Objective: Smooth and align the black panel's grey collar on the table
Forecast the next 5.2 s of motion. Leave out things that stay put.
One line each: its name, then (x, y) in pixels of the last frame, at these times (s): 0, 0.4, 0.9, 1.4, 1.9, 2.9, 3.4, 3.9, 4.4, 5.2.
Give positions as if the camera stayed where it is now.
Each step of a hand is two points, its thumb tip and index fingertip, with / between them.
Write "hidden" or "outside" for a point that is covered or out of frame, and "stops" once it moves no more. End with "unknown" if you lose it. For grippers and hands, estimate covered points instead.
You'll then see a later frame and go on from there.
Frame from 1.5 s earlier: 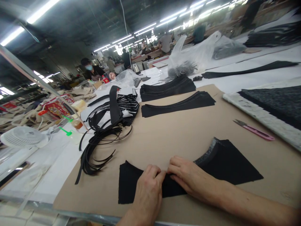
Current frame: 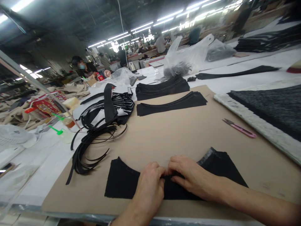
black fabric panel with grey collar edge: (170, 187) (171, 188) (172, 189) (172, 190) (173, 191) (173, 190) (174, 191) (176, 186) (179, 186) (179, 184)
left hand: (159, 179)/(169, 178) (156, 201)/(168, 183) (172, 183)/(181, 176) (174, 193)/(183, 179) (178, 183)/(183, 172) (185, 184)/(196, 178) (191, 184)/(198, 170) (199, 173)/(206, 167) (201, 174)/(209, 167) (200, 172)/(208, 163)
right hand: (175, 179)/(173, 180) (182, 181)/(175, 185) (187, 179)/(182, 177) (191, 180)/(189, 186) (199, 180)/(193, 174) (204, 174)/(204, 175) (210, 175)/(210, 175) (214, 168)/(210, 167) (219, 165)/(215, 166) (224, 164)/(220, 167)

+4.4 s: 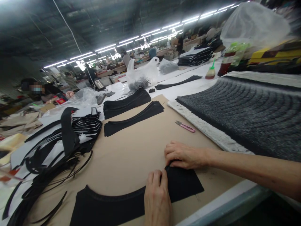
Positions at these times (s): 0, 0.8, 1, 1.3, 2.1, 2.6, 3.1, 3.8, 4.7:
black fabric panel with grey collar edge: (141, 205) (141, 202) (141, 202) (139, 202) (141, 202) (141, 200) (142, 200) (145, 196) (146, 193)
left hand: (160, 181)/(166, 171) (160, 179)/(166, 167) (160, 183)/(168, 168) (158, 180)/(162, 168) (161, 175)/(166, 166) (164, 173)/(170, 163) (165, 176)/(171, 164) (166, 178)/(172, 161) (170, 175)/(172, 161)
right hand: (171, 166)/(169, 168) (173, 164)/(172, 168) (173, 164)/(173, 168) (173, 164)/(171, 166) (174, 164)/(171, 162) (175, 161)/(171, 161) (175, 160)/(173, 163) (178, 154)/(173, 157) (190, 157)/(173, 155)

